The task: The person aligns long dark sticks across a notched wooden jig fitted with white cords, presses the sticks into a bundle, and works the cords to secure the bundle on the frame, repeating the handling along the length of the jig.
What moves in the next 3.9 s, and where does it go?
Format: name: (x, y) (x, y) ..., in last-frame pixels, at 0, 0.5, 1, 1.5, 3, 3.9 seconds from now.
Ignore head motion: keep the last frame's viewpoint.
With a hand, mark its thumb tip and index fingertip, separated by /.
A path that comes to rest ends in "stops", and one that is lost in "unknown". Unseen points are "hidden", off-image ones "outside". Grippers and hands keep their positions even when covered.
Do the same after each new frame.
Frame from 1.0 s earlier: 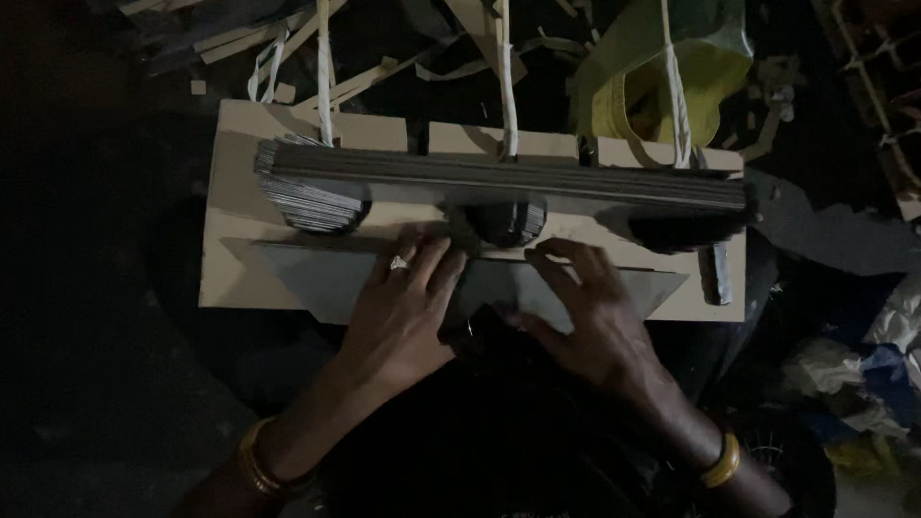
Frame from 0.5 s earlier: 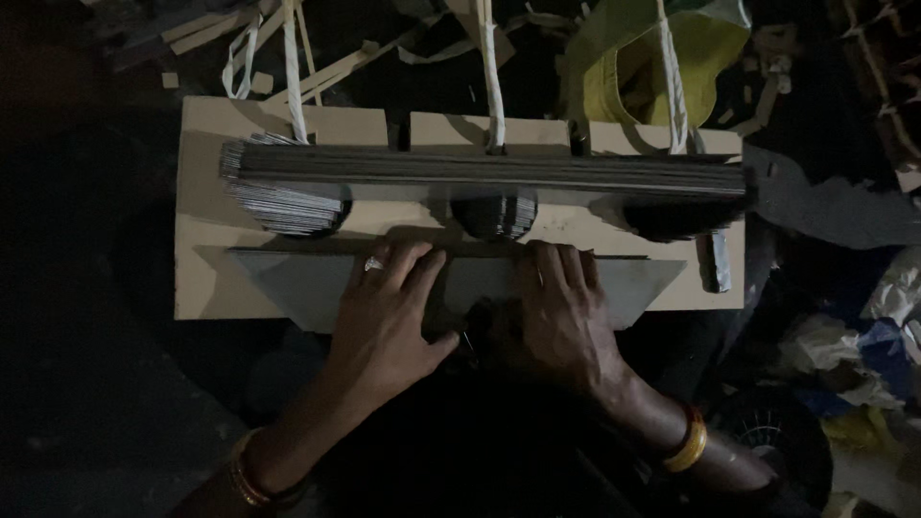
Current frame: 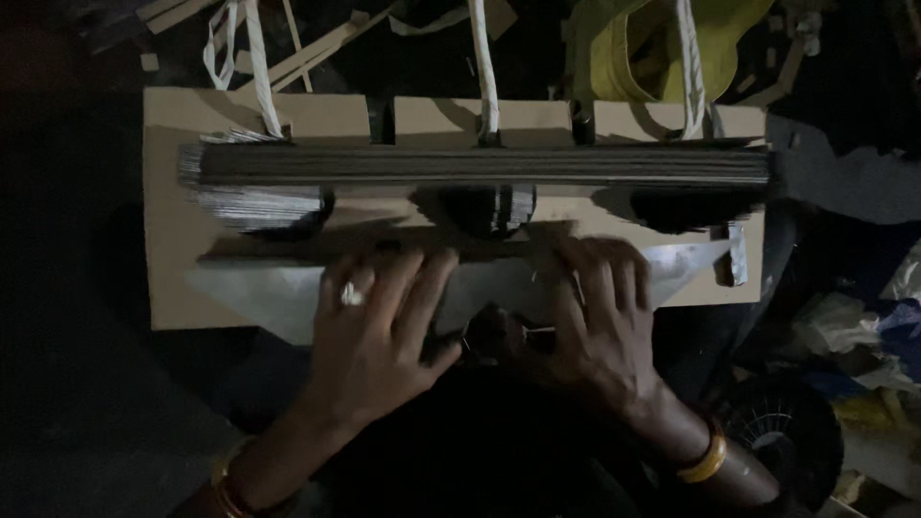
stack of grey trapezoid metal sheets: (468, 295) (453, 290) (458, 288) (456, 286) (444, 286) (400, 301)
left hand: (460, 346)/(445, 258) (450, 341)/(434, 243) (464, 320)/(437, 248) (444, 298)/(441, 257) (432, 301)/(441, 247) (387, 350)/(393, 321)
right hand: (509, 317)/(552, 258) (509, 320)/(529, 256) (510, 315)/(521, 243) (501, 312)/(529, 241) (513, 303)/(533, 249) (549, 328)/(545, 308)

